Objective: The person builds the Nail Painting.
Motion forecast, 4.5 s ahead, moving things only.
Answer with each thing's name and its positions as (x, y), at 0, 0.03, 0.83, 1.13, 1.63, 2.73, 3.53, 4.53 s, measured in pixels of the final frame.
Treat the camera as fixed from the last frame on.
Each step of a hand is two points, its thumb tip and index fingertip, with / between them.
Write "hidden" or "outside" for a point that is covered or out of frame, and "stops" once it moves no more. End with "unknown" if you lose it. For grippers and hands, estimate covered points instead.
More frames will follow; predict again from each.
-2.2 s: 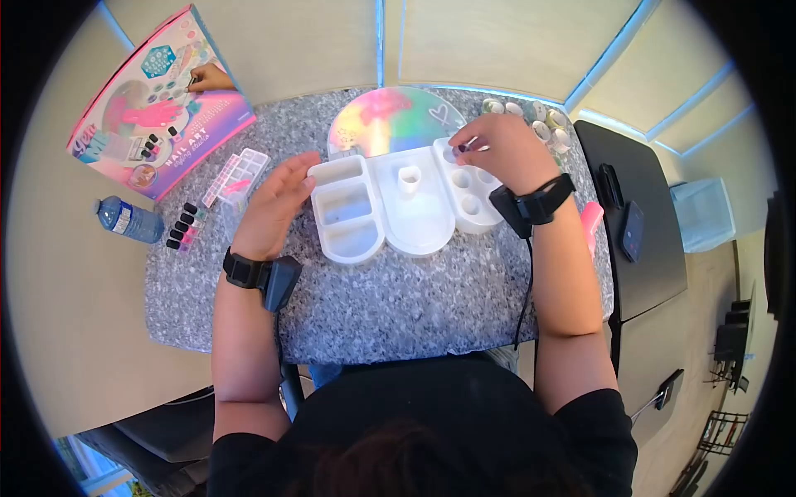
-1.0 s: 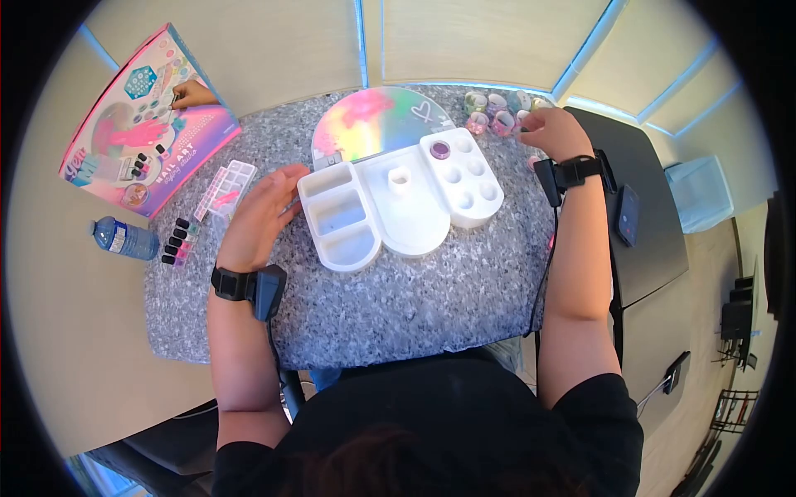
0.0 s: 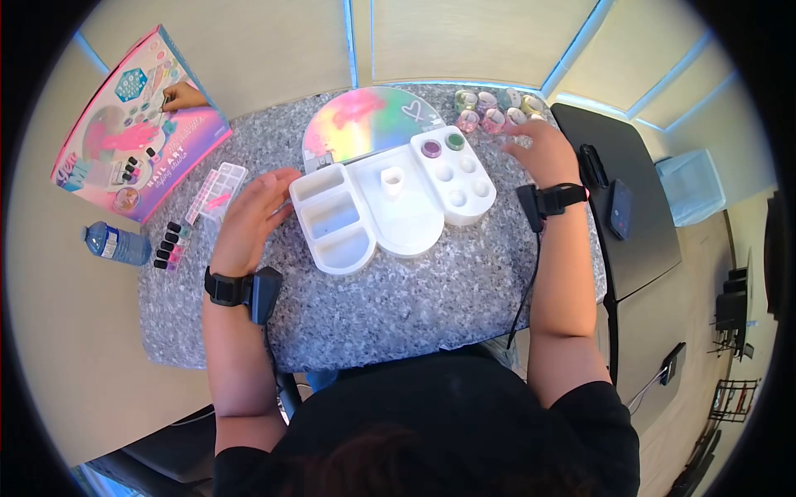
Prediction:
teal glitter pot: (539, 160) (539, 160) (539, 160) (548, 146) (474, 162) (470, 178) stops
silver glitter pot: hidden hidden (536, 175) (536, 175) hidden (490, 171) (452, 207) (452, 207)
white glitter pot: (546, 174) (546, 174) (546, 174) hidden hidden hidden (481, 184) (480, 192)
left hand: (267, 171)/(290, 168) (267, 171)/(290, 168) (270, 171)/(290, 168) (268, 172)/(290, 167) (271, 172)/(291, 168) (270, 171)/(287, 167) (266, 175)/(284, 172) (261, 175)/(273, 169)
right hand: (505, 146)/(509, 133) (514, 149)/(518, 136) (448, 175)/(443, 160) (532, 143)/(539, 131) (473, 164)/(474, 147) (498, 185)/(498, 162) (485, 184)/(485, 163) (486, 194)/(482, 168)

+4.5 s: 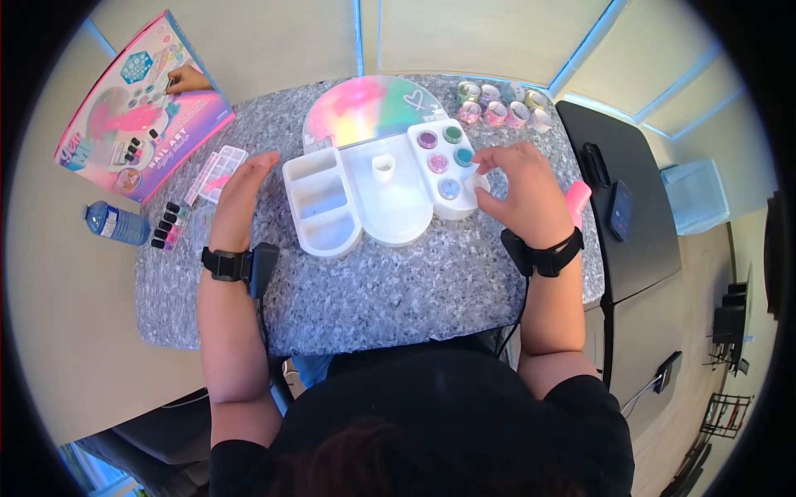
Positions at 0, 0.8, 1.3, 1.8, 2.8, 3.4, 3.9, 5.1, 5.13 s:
purple nail polish bottle: (162, 245) (162, 245) (162, 245) (162, 245) (160, 243) (297, 210) stops
pink nail polish bottle: (164, 235) (164, 235) (164, 235) (164, 235) (164, 235) (164, 235) (164, 235) (310, 207) (310, 207)
left hand: (260, 157)/(273, 152) (257, 153)/(271, 146) (272, 155)/(286, 149) (254, 151)/(267, 145) (162, 240)/(150, 237) (294, 214)/(294, 196) (279, 217)/(249, 180) (306, 208)/(304, 199) (306, 209)/(305, 200)
right hand: (483, 184)/(480, 158) (482, 183)/(479, 166) (480, 188)/(477, 172) (481, 192)/(481, 177) (441, 217)/(444, 148) (442, 219)/(446, 154) stops

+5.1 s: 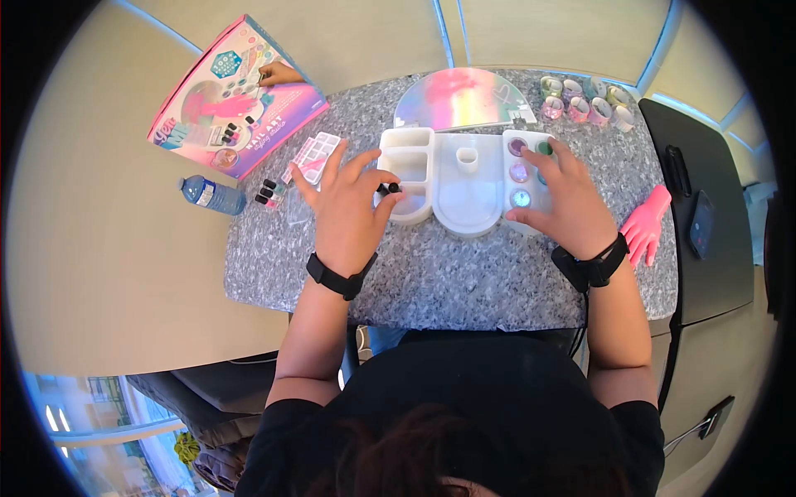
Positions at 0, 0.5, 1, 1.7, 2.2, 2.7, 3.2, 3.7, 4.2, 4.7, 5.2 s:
pink nail polish bottle: (266, 200) (266, 200) (266, 200) (407, 198) (392, 187) stops
pale glitter nail polish bottle: (271, 193) (271, 193) (271, 193) (271, 193) (271, 193) (269, 194) (397, 212) (414, 196) (403, 183) stops
teal nail polish bottle: (275, 186) (275, 186) (275, 186) (275, 186) (275, 186) (275, 186) (275, 186) (275, 186) (275, 186) (271, 177) (392, 216)
left hand: (393, 192)/(392, 184) (398, 197)/(386, 161) (272, 200)/(254, 194) (411, 206)/(402, 197) (406, 205)/(385, 154) (277, 196)/(263, 196) (403, 213)/(394, 202) (416, 203)/(413, 192) (373, 182)/(352, 151) (276, 178)/(262, 181) (386, 222)/(386, 210)

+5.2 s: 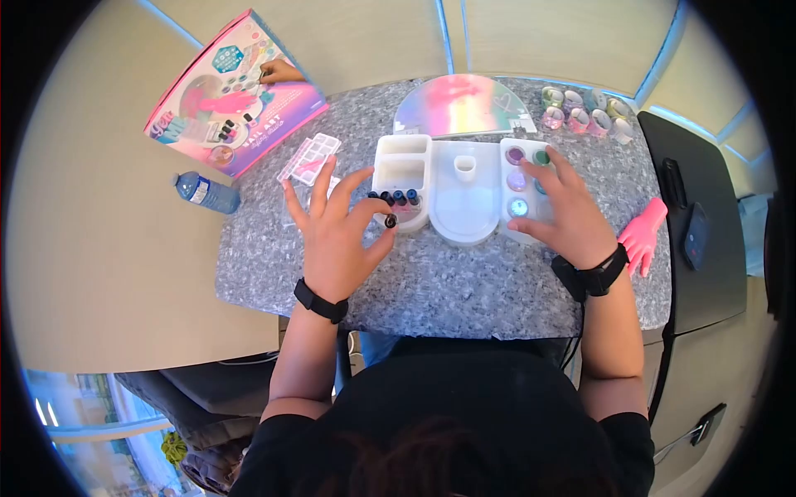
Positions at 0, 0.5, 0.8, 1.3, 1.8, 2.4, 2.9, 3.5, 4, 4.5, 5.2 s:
teal nail polish bottle: (391, 221) (395, 214) (395, 210) hidden hidden hidden hidden (391, 191) stops
green curled sticker strip: (552, 97) (552, 97) (552, 97) (552, 97) (552, 97) (554, 97) (554, 104) (493, 262) (488, 268) stops
lilac curled sticker strip: (572, 99) (572, 99) (572, 99) (572, 99) (573, 103) (573, 107) (558, 147) (516, 232) (518, 233) (485, 270) (488, 265)
left hand: (384, 227)/(385, 215) (388, 223)/(390, 208) (385, 219)/(386, 200) (439, 222)/(445, 210) (444, 213)/(453, 208) (438, 202)/(447, 198) (438, 200)/(445, 196) (453, 207)/(465, 199) (482, 244)/(496, 229) (469, 286)/(468, 262) (463, 258)/(460, 259)
right hand: (518, 222)/(528, 160) (514, 222)/(528, 157) (511, 219)/(525, 155) (505, 185)/(519, 132) (551, 102)/(558, 99) (581, 104)/(575, 97) (567, 101)/(559, 98) (531, 263)/(511, 255) (528, 253)/(517, 240) (494, 290)/(498, 281) (494, 290)/(504, 281)

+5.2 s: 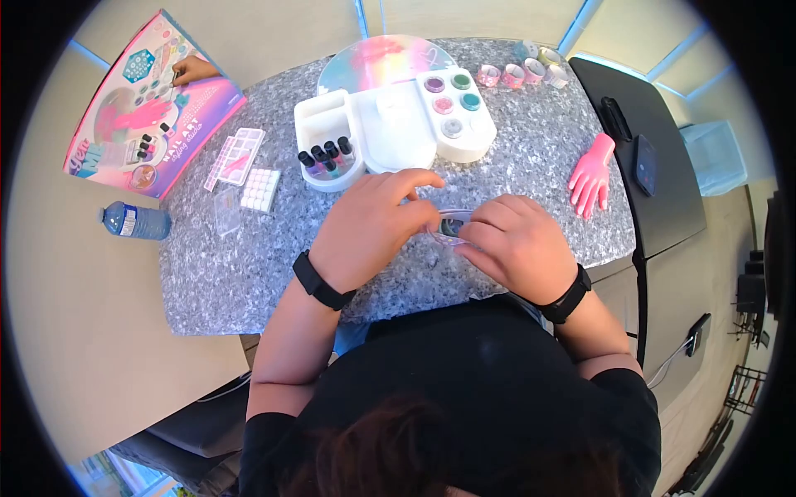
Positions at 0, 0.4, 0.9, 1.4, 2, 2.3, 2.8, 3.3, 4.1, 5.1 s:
green curled sticker strip: (451, 227) (451, 227) (449, 233) (449, 238) (450, 235) (451, 232) (448, 230) (448, 210) stops
lilac curled sticker strip: (453, 224) (454, 215) (450, 225) (448, 221) (449, 224) (451, 227) (448, 227) (448, 208) stops
blue curled sticker strip: (526, 51) (526, 51) (526, 51) (526, 51) (526, 51) (526, 51) (526, 51) (526, 51) (526, 51) (482, 175)
yellow curled sticker strip: (550, 57) (550, 57) (550, 57) (550, 57) (550, 57) (550, 57) (550, 57) (550, 57) (552, 53) (508, 163)
left hand: (424, 223)/(422, 224) (425, 225)/(422, 225) (428, 242)/(431, 226) (439, 247)/(442, 223) (438, 240)/(439, 224) (437, 241)/(435, 227) (436, 242)/(432, 233) (425, 209)/(423, 191) (350, 146)/(383, 156) (379, 155)/(404, 164)
right hand: (465, 249)/(474, 237) (471, 252)/(480, 242) (473, 251)/(471, 238) (470, 250)/(465, 228) (471, 239)/(466, 221) (476, 228)/(470, 215) (476, 215)/(475, 206) (457, 247)/(445, 208) (549, 57)/(547, 43) (511, 184)/(508, 172)

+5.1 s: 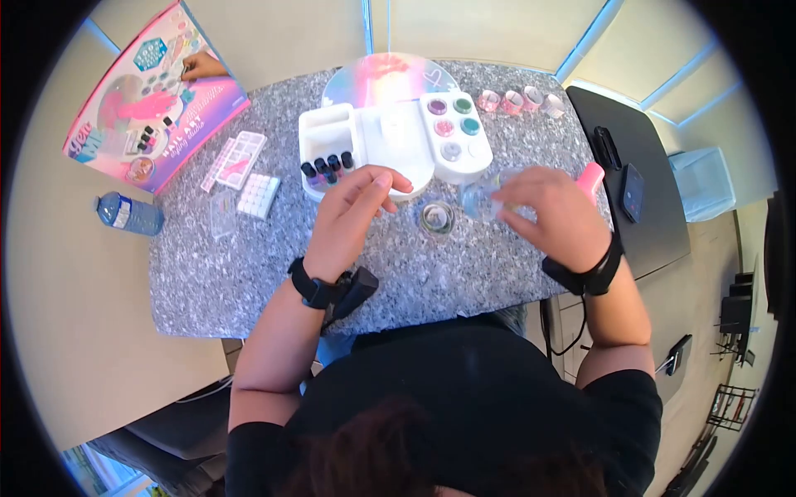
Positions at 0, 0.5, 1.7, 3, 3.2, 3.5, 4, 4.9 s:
green curled sticker strip: (437, 219) (437, 219) (437, 219) (437, 219) (437, 219) (437, 219) (437, 219) (443, 254)
lilac curled sticker strip: (437, 216) (437, 216) hidden hidden hidden hidden hidden (440, 246)
blue curled sticker strip: (478, 199) (490, 221) (454, 230) (446, 226) (442, 227) (439, 231) (450, 232) (438, 243)
yellow curled sticker strip: (504, 189) hidden (526, 236) stops
left hand: (383, 173)/(405, 184) (428, 221)/(437, 216) (438, 251)/(449, 200) (413, 225)/(422, 191) (414, 231)/(423, 195) (415, 234)/(426, 203) (423, 264)/(438, 209) (425, 257)/(429, 232)
right hand: (505, 209)/(503, 197) (501, 242)/(502, 226) (469, 258)/(463, 217) (480, 228)/(487, 224) (470, 247)/(477, 231) (462, 273)/(464, 264) (463, 253)/(472, 242) (493, 234)/(498, 214)

